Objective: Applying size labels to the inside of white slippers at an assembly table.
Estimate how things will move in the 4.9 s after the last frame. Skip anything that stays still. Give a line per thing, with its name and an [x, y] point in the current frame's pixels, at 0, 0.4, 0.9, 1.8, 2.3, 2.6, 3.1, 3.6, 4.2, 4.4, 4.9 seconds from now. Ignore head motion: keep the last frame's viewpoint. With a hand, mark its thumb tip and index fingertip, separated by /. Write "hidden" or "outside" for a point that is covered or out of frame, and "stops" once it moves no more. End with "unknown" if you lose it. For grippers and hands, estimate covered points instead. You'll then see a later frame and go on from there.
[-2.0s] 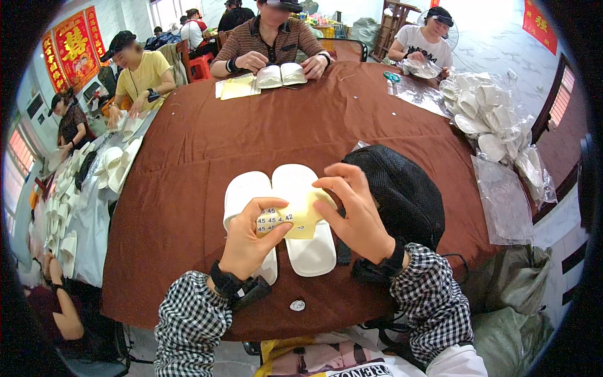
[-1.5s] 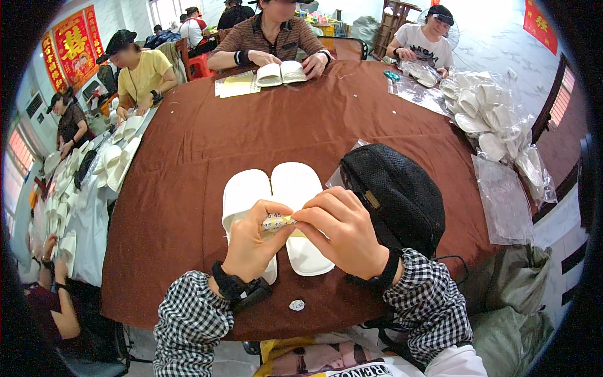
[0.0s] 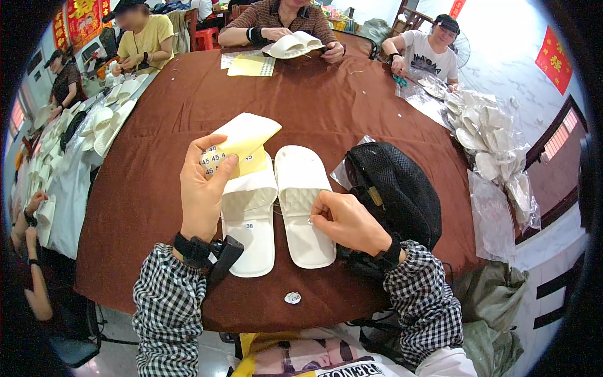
yellow size sticker sheets: [239, 146] [243, 148] [243, 147] [242, 147] [239, 149] [243, 148] [241, 147] [231, 138] [215, 138] [224, 141] [269, 161]
white slipper: [249, 212] [249, 212] [249, 212] [249, 212] [249, 212] [249, 212] [249, 212] [249, 212] [249, 212] [250, 208] [272, 203]
left hand: [235, 157]/[225, 138] [236, 159]/[227, 139] [236, 160]/[227, 141] [236, 161]/[227, 142] [233, 159]/[224, 141] [234, 161]/[226, 143] [236, 161]/[228, 141] [220, 156]/[228, 139] [203, 155]/[220, 141] [207, 161]/[229, 145] [287, 229]/[282, 159]
right hand: [316, 217]/[320, 214] [320, 217]/[324, 213] [319, 217]/[324, 213] [336, 239]/[321, 223] [348, 231]/[318, 219] [346, 237]/[324, 223] [335, 242]/[327, 226] [336, 240]/[318, 222] [326, 251]/[311, 221] [313, 254]/[299, 222] [313, 248]/[302, 219]

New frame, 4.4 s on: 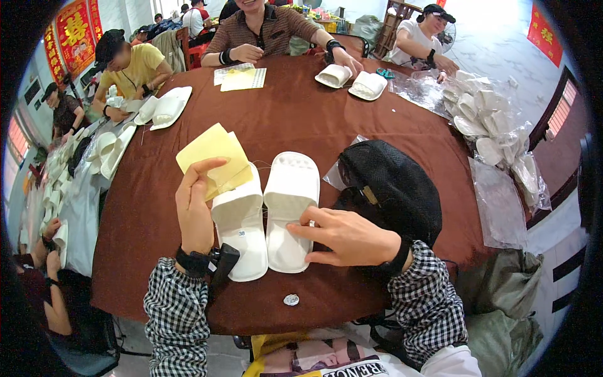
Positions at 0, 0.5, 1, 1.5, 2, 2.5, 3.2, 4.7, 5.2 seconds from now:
yellow size sticker sheets: [215, 158] [257, 173] [311, 212] [198, 205] [114, 184] [96, 172] [258, 169] [257, 181] [236, 162]
white slipper: [240, 220] [249, 214] [231, 213] [145, 204] [97, 184] hidden hidden hidden hidden
white slipper: [291, 211] [295, 211] [282, 202] [186, 186] [114, 171] hidden hidden hidden hidden
white slipper: hidden hidden hidden hidden hidden hidden hidden [365, 90] [320, 94]
white slipper: hidden hidden hidden hidden hidden hidden hidden [342, 74] [330, 80]
left hand: [201, 179]/[220, 162] [282, 236]/[269, 170] [308, 252]/[320, 210] [194, 236]/[208, 208] [120, 198]/[128, 174] [105, 196]/[104, 170] [253, 181]/[262, 161] [261, 201]/[265, 180] [255, 185]/[242, 158]
right hand: [311, 258]/[294, 229] [310, 253]/[296, 225] [340, 197]/[336, 193] [332, 211]/[334, 206] [338, 215]/[340, 207] [314, 222]/[320, 209] [312, 222]/[317, 208] [366, 96]/[381, 85] [323, 97]/[333, 101]

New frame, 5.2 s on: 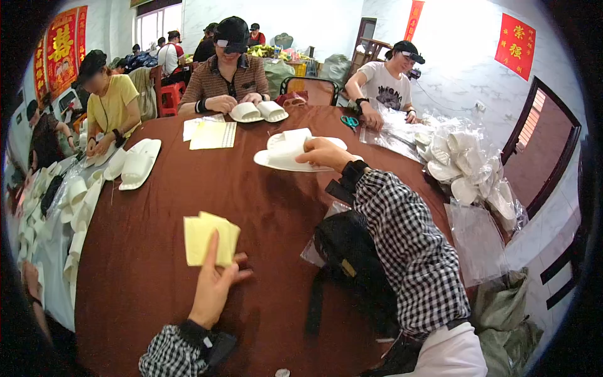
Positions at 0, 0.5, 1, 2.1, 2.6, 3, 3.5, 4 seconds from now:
yellow size sticker sheets: [210, 239] [123, 228] [155, 223] [179, 224] stops
white slipper: [293, 157] [209, 288] [203, 286] [217, 304] stops
white slipper: [303, 142] [224, 216] [240, 232] [270, 287] stops
small round size sticker: hidden [250, 202] [261, 246] [271, 303] [271, 303] [270, 303] [288, 369] [284, 370]
small round size 38 sticker: hidden [231, 304] [224, 297] [225, 327] stops
left hand: [232, 264]/[216, 233] [169, 239]/[135, 219] [196, 273]/[161, 223] [212, 280]/[192, 224] [217, 281]/[196, 225] [214, 281]/[196, 226] stops
right hand: [296, 161]/[306, 163] [247, 199]/[237, 198] [247, 211]/[244, 206] [321, 282]/[322, 276] [278, 298]/[279, 292] [276, 299]/[278, 294] [294, 361]/[291, 354] [293, 366]/[290, 359]

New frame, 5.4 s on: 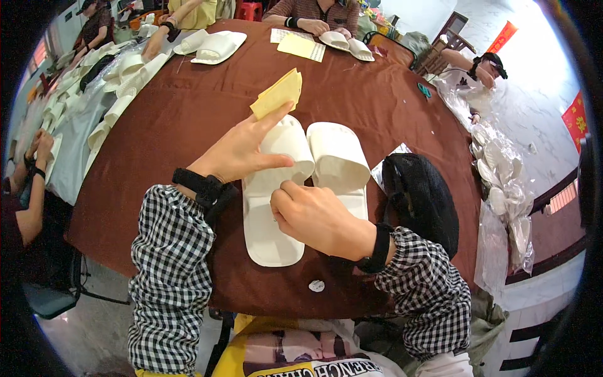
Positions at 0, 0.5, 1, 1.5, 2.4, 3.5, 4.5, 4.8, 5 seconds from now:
yellow size sticker sheets: [278, 94] [278, 93] [277, 94] [301, 118] [349, 187] [324, 164] [339, 156] [339, 154] [343, 157]
small round size 38 sticker: [275, 218] [323, 281] [316, 282] [325, 280] stops
left hand: [288, 164]/[290, 104] [286, 162]/[292, 102] [286, 162]/[291, 104] [299, 147]/[312, 121] [311, 178]/[326, 168] [312, 157]/[310, 159] [321, 161]/[325, 154] [310, 152]/[320, 151] [315, 162]/[323, 157]
right hand: [282, 214]/[285, 209] [333, 287]/[333, 276] [320, 287]/[326, 275] [333, 271]/[335, 256] [393, 175]/[398, 178] [363, 170]/[350, 146] [349, 186]/[353, 145] [354, 186]/[354, 148] [356, 183]/[358, 146]

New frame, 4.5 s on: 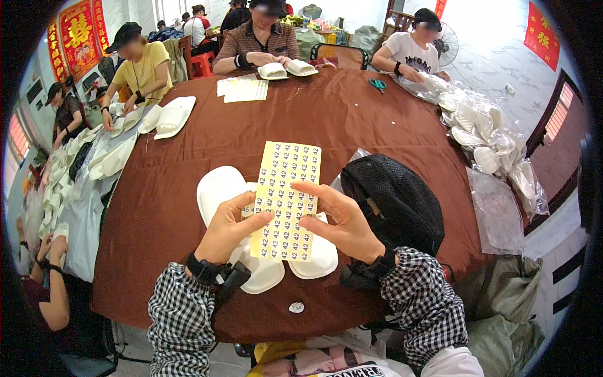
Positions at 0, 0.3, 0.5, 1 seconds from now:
yellow size sticker sheets: [285, 201] [285, 198] [289, 200] [288, 188]
left hand: [270, 211]/[276, 200] [261, 205]/[273, 198] [267, 212]/[275, 203] [257, 204]/[263, 191]
right hand: [301, 224]/[294, 188] [306, 222]/[294, 191] [306, 220]/[296, 188] [315, 204]/[313, 180]

